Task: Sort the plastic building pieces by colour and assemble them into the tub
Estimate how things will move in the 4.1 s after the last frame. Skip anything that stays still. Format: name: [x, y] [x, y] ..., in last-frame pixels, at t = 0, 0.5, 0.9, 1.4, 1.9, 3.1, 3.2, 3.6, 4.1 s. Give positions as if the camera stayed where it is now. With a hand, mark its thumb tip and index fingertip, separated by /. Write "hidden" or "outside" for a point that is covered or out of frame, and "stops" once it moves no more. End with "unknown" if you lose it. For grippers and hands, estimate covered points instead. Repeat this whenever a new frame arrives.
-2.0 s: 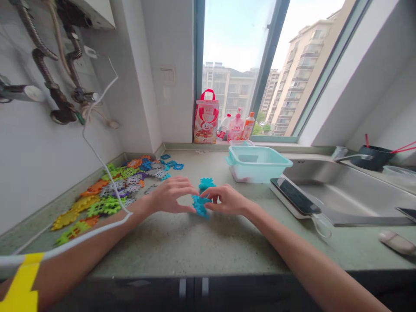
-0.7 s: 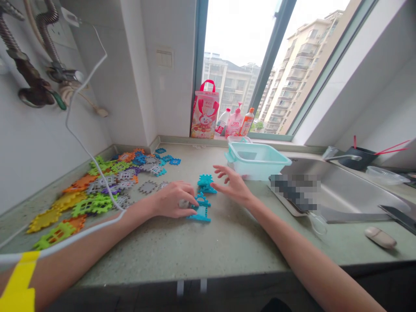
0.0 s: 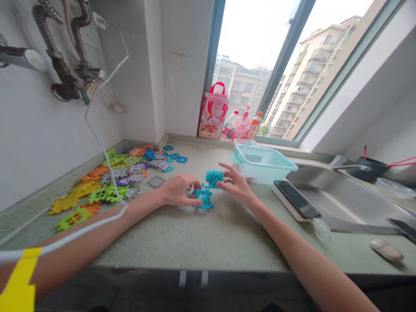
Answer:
turquoise gear-shaped piece: [214, 178] [202, 194] [202, 194] [202, 192] stops
left hand: [203, 205]/[201, 192] [197, 213]/[203, 189] [201, 216]/[208, 186] [201, 209]/[207, 187] [202, 208]/[206, 191] [201, 209]/[208, 190] [202, 210]/[208, 189] [202, 210]/[207, 191] [202, 208]/[205, 190]
right hand: [216, 184]/[218, 165] [206, 208]/[201, 184] [209, 219]/[203, 179] [209, 211]/[204, 177] [207, 210]/[205, 186] [206, 213]/[202, 180] [206, 213]/[201, 180] [206, 210]/[201, 180] [206, 208]/[200, 181]

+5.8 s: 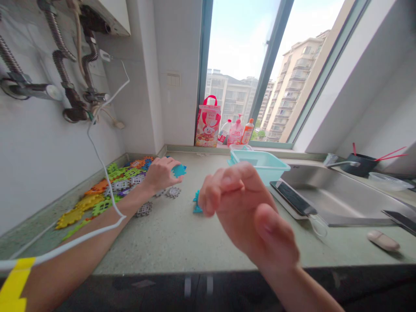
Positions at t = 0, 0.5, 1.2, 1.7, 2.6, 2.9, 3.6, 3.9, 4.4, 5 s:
stack of turquoise building pieces: [197, 204] [197, 204] [209, 203] [205, 203] [203, 203] [202, 203] [203, 206] [203, 206] [201, 204] [202, 202]
turquoise square piece: [179, 171] [203, 194] [207, 197] [202, 196] [201, 195] [199, 193] hidden hidden hidden hidden
small turquoise piece: hidden hidden hidden hidden [172, 177] [174, 177] [203, 185] [206, 182] [202, 194] hidden
left hand: [181, 176]/[180, 166] [201, 197]/[205, 179] [201, 204]/[206, 194] [198, 203]/[207, 194] [175, 180]/[176, 178] [176, 181]/[175, 174] [204, 191]/[209, 180] [193, 205]/[199, 178] [202, 217]/[205, 183] [191, 184]/[193, 164]
right hand: [238, 202]/[208, 184] [210, 193]/[207, 193] [218, 198]/[217, 198] [210, 199]/[209, 198] [209, 193]/[206, 195] [205, 194]/[204, 197] [212, 191]/[208, 183] [212, 187]/[209, 189] [208, 195]/[204, 195] [204, 219]/[198, 181]

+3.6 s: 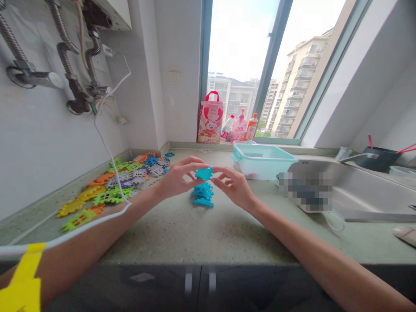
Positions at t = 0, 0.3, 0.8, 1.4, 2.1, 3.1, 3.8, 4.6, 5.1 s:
stack of turquoise building pieces: [203, 196] [203, 196] [202, 194] [203, 192] [194, 188] [198, 193] [198, 197] [199, 193] [200, 193]
small turquoise piece: [204, 173] [208, 173] [203, 186] hidden hidden hidden hidden hidden hidden
handful of turquoise pieces: hidden hidden hidden hidden [209, 182] [253, 148] hidden hidden hidden
turquoise triangular piece: hidden hidden hidden hidden hidden [225, 168] [216, 176] [310, 122] hidden
left hand: [204, 179]/[209, 168] [194, 195]/[200, 169] [203, 209]/[207, 175] [191, 174]/[194, 156] [191, 198]/[195, 179] [201, 213]/[207, 190] [204, 209]/[202, 193] [203, 202]/[199, 193] [204, 201]/[199, 192]
right hand: [213, 180]/[209, 173] [213, 177]/[211, 180] [210, 186]/[206, 187] [206, 211]/[199, 172] [206, 191]/[203, 173] [253, 143]/[258, 137] [215, 179]/[213, 172] [307, 126]/[313, 115] unknown

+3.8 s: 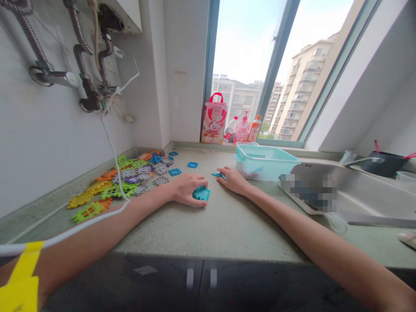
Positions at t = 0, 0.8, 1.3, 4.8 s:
turquoise triangular piece: [218, 175] [314, 124] hidden hidden
right hand: [218, 178]/[216, 171] [311, 127]/[317, 117] unknown

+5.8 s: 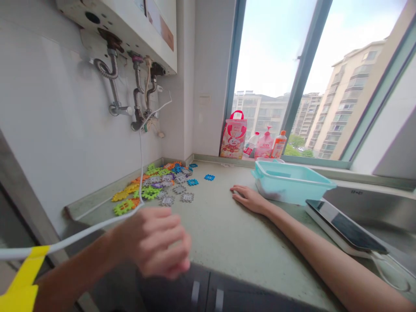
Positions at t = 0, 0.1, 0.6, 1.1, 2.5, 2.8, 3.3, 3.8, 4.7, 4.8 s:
grey square lattice piece: [187, 197] [187, 197] [187, 197] [163, 191] [206, 200] [207, 198] [217, 198] [230, 200] [241, 212] [241, 212]
bunch of grey building pieces: [179, 185] [179, 185] [179, 185] [179, 185] [179, 185] [188, 187] [195, 188] [209, 198] [206, 202] [206, 202]
left hand: [188, 221]/[181, 215] [184, 190]/[176, 192] [161, 190]/[154, 185] [155, 192]/[153, 185] [165, 171]/[166, 171] [178, 183]/[179, 176] [189, 192]/[187, 182] [197, 194]/[194, 191] [195, 181]/[196, 180] [198, 182]/[200, 182]
right hand: [234, 195]/[230, 190] [234, 195]/[230, 191] [222, 200]/[217, 190] [155, 199]/[159, 185] [212, 208]/[203, 203] [210, 206]/[203, 200] [214, 204]/[210, 197] [223, 203]/[219, 196] [227, 202]/[223, 196] [227, 202]/[224, 195]

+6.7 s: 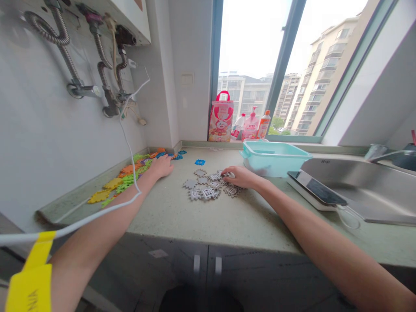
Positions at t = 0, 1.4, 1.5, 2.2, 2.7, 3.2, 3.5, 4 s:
small grey building piece: hidden [189, 171] [192, 172] [204, 175] [203, 179] [203, 179] [206, 179] [207, 176]
small grey lattice piece: hidden [224, 171] [224, 170] [216, 174] stops
left hand: [172, 164]/[172, 157] [198, 178]/[196, 171] [199, 180]/[198, 173] [202, 182]/[206, 171] [198, 183]/[198, 175] [194, 173]/[196, 165] [200, 183]/[205, 178] [205, 181]/[204, 175]
right hand: [224, 179]/[221, 175] [226, 177]/[221, 167] [225, 175]/[220, 165] [215, 176]/[209, 171] [216, 181]/[214, 175] [216, 179]/[214, 176] [217, 180]/[215, 176] [217, 179]/[218, 174]

